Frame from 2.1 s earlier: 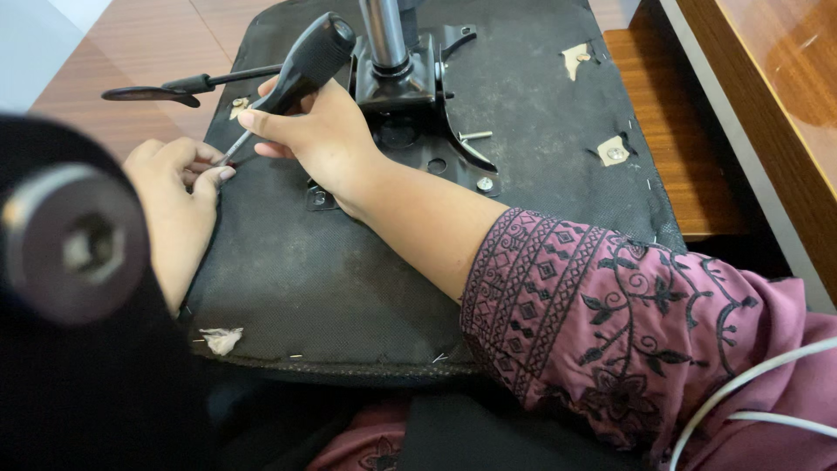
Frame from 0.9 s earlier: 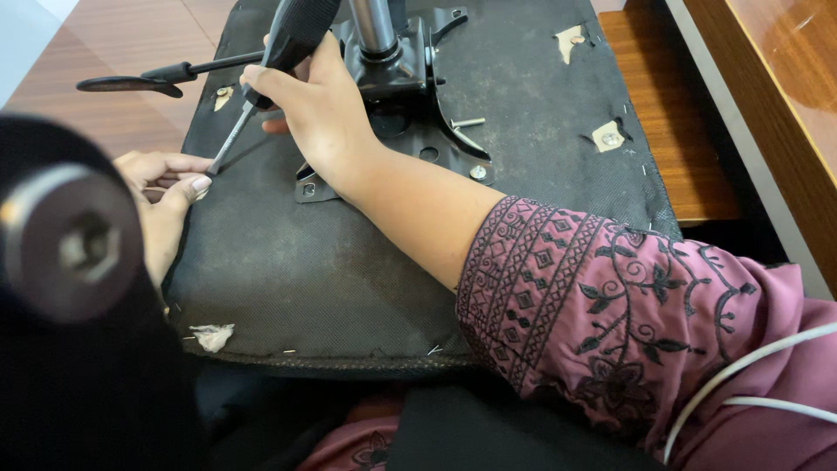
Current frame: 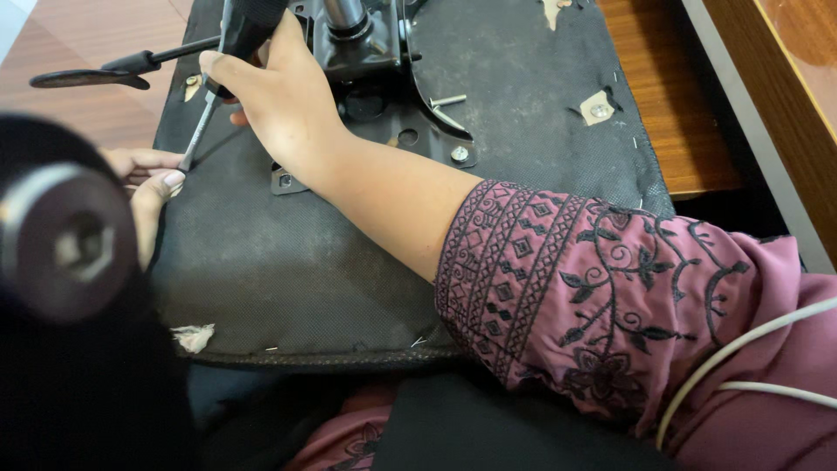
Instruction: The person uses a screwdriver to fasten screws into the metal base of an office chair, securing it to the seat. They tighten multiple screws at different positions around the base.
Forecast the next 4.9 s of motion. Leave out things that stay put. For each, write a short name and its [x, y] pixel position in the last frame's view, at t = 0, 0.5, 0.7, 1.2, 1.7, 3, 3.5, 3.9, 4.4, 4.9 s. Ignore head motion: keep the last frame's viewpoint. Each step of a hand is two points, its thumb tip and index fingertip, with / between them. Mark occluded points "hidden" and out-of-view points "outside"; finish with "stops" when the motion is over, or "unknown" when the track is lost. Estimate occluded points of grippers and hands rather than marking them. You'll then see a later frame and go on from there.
black-handled screwdriver: [229, 68] [235, 68] [235, 67] [204, 66] [166, 71] [140, 51] [61, 46] [125, 29] [138, 30] [94, 43]
left hand: [183, 167]/[182, 160] [184, 167]/[180, 161] [185, 168]/[180, 163] [189, 169]/[182, 165] [189, 172]/[180, 169] [185, 176]/[176, 163] [197, 171]/[183, 172] [196, 175]/[181, 169] [184, 172]/[174, 166] [178, 175]/[167, 167]
right hand: [208, 57]/[238, 33] [214, 65]/[243, 42] [214, 59]/[244, 42] [184, 66]/[215, 10] [161, 99]/[163, 34] [127, 94]/[140, 30] [64, 95]/[88, 63] [134, 45]/[125, 35] [120, 77]/[155, 61] [86, 75]/[115, 49]

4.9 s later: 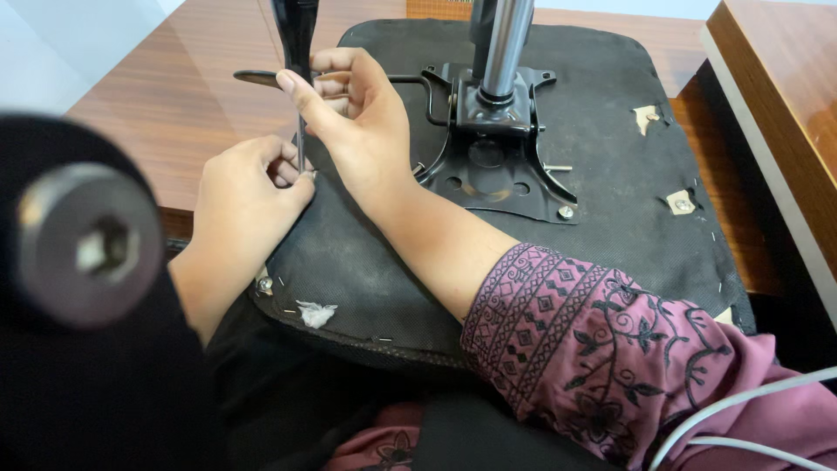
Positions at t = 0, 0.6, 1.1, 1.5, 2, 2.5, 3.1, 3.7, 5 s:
black-handled screwdriver: [298, 62] [304, 63] [314, 55] [319, 58] [324, 59] [330, 60] [390, 50] [387, 56] [448, 142]
left hand: [307, 177]/[298, 168] [309, 175]/[296, 169] [314, 177]/[302, 167] [305, 162]/[298, 155] [309, 167]/[301, 161] [312, 172]/[299, 163] [307, 184]/[314, 170] [314, 177]/[288, 180] [309, 187]/[315, 197]
right hand: [287, 84]/[306, 69] [280, 89]/[320, 83] [310, 65]/[305, 63] [300, 84]/[325, 72] [310, 83]/[321, 49] [308, 81]/[338, 58] [381, 64]/[397, 25] [380, 64]/[397, 36] [424, 151]/[424, 132]

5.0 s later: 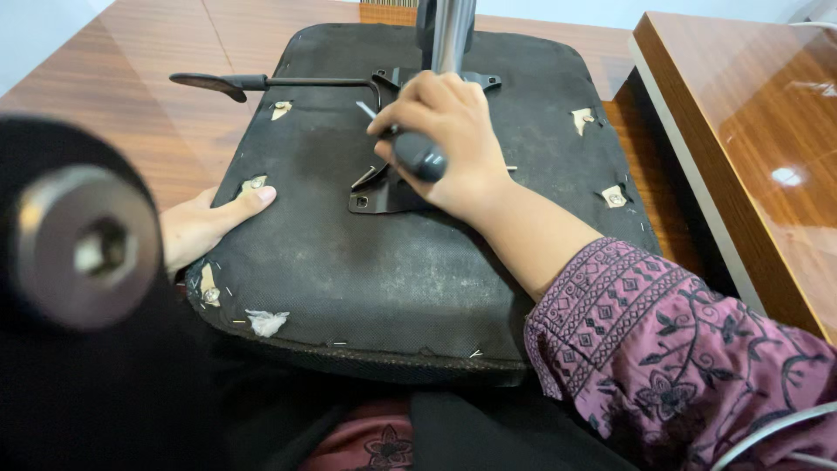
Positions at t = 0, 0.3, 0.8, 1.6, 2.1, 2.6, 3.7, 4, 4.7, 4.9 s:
black-handled screwdriver: [405, 144] [462, 104] [451, 105] [442, 124] [400, 130] [365, 99] [357, 100] stops
left hand: [268, 190]/[275, 201] [273, 192]/[272, 196] [271, 187]/[285, 188] [279, 175]/[268, 160] [269, 186]/[262, 176] [281, 181]/[255, 180] [264, 185]/[254, 181] [261, 194]/[256, 184] [263, 185]/[241, 174] [253, 183]/[247, 177]
right hand: [383, 152]/[382, 134] [442, 88]/[467, 75] [424, 94]/[418, 101] [405, 110]/[432, 121] [359, 133]/[381, 115] [340, 96]/[346, 87] stops

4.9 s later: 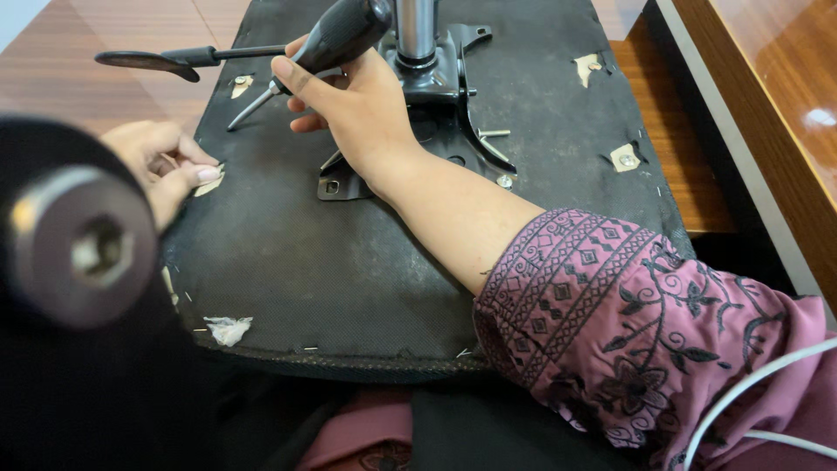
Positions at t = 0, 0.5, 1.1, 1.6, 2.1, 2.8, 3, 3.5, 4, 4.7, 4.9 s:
left hand: [211, 168]/[204, 161] [214, 174]/[207, 175] [228, 173]/[207, 175] [237, 172]/[217, 174] [234, 182]/[213, 187] [222, 193]/[199, 200] [220, 194]/[198, 201] [228, 176]/[206, 184] [222, 175]/[200, 183] [224, 202]/[199, 214] [222, 204]/[197, 216]
right hand: [283, 66]/[294, 55] [293, 49]/[306, 55] [290, 45]/[304, 61] [291, 34]/[307, 55] [288, 39]/[306, 58] stops

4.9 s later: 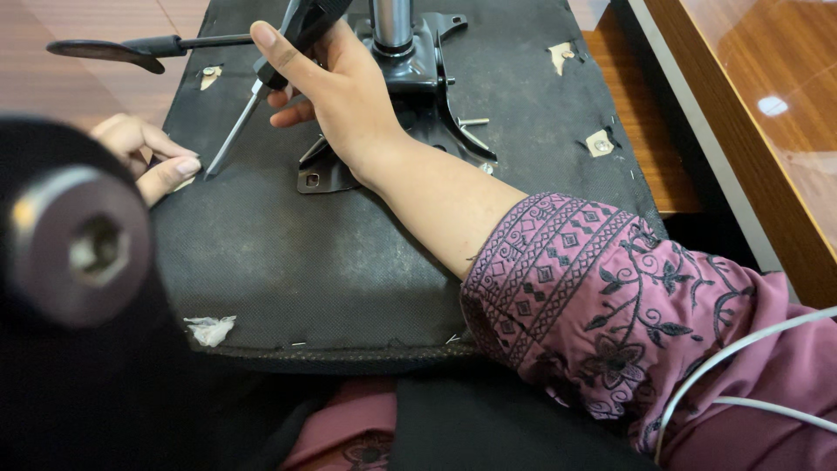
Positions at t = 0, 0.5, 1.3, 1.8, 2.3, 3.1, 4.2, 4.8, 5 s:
left hand: [195, 203]/[168, 215] [185, 200]/[157, 214] [196, 203]/[167, 219] [195, 189]/[163, 206] [197, 186]/[165, 203] [207, 149]/[173, 158] [194, 155]/[191, 131] [197, 163]/[183, 145] [198, 166]/[182, 150]

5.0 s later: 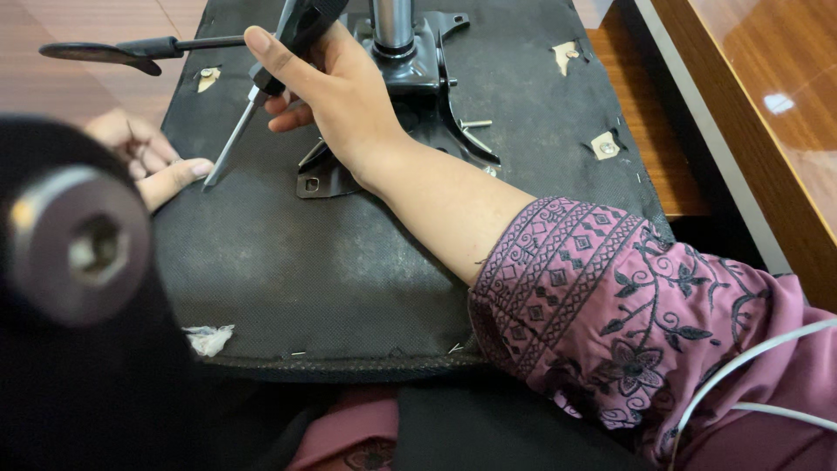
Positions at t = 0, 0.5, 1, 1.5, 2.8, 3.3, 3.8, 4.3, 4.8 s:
black-handled screwdriver: [279, 65] [277, 66] [283, 63] [280, 66] [283, 61] [263, 55] [250, 55] [252, 42] [162, 31]
small silver screw: hidden hidden hidden [177, 162] [184, 166] [184, 157] [184, 158] [185, 153] [194, 154]
left hand: [196, 171]/[180, 155] [197, 172]/[176, 158] [206, 175]/[182, 165] [209, 174]/[178, 163] [193, 174]/[199, 154] [177, 159]/[189, 141] [184, 163]/[183, 147] [184, 160]/[183, 140] [189, 165]/[184, 149]
right hand: [249, 34]/[272, 53] [249, 35]/[270, 53] [263, 39]/[275, 52] [259, 41]/[273, 55] [262, 41]/[273, 53] [251, 50]/[270, 32] [241, 55]/[259, 7] [237, 47]/outside [133, 55]/[135, 9]

